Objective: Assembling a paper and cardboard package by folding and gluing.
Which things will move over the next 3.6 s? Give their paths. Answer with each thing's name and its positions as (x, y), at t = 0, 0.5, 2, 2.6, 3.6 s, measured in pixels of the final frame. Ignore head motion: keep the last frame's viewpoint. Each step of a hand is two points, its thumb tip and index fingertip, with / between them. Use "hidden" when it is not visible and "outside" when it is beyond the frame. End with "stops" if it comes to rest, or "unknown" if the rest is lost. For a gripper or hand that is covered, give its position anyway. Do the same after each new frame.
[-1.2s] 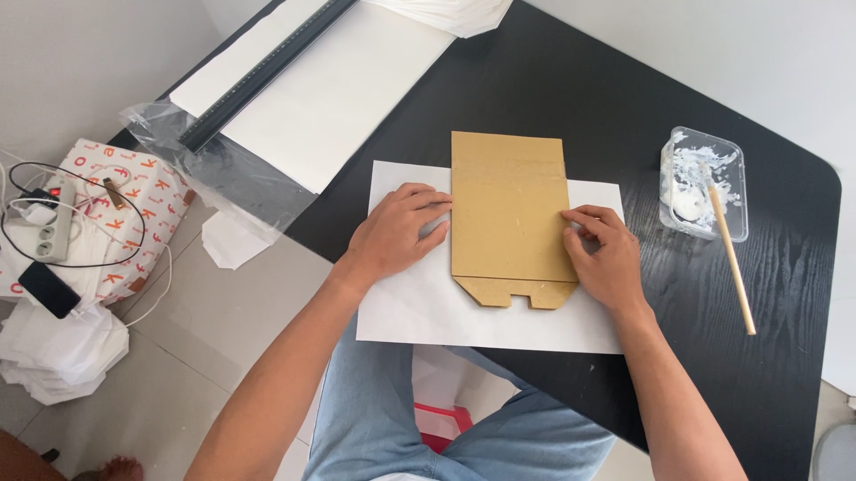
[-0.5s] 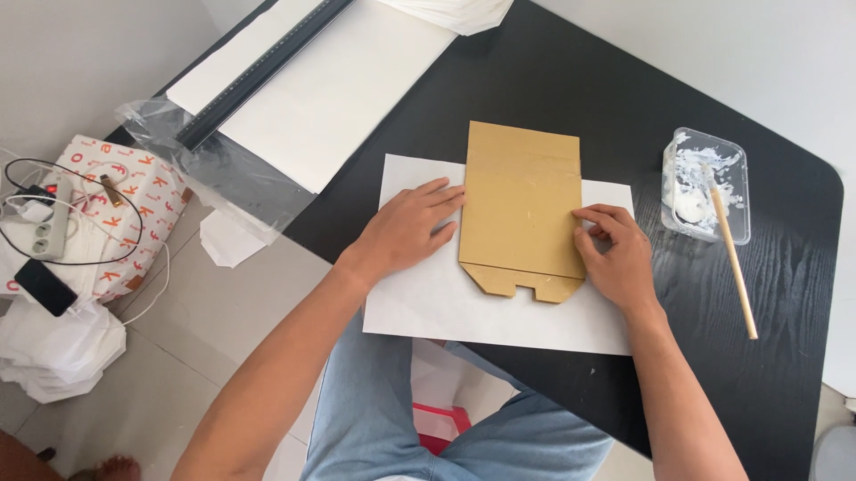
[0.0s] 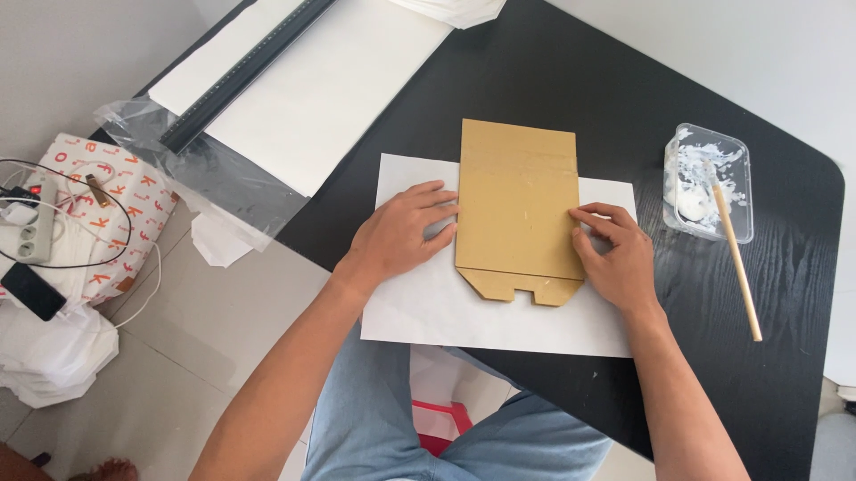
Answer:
right hand: (578, 232)/(572, 213) (575, 232)/(570, 211) (577, 231)/(572, 211) (576, 231)/(571, 211) (693, 316)/(683, 284)

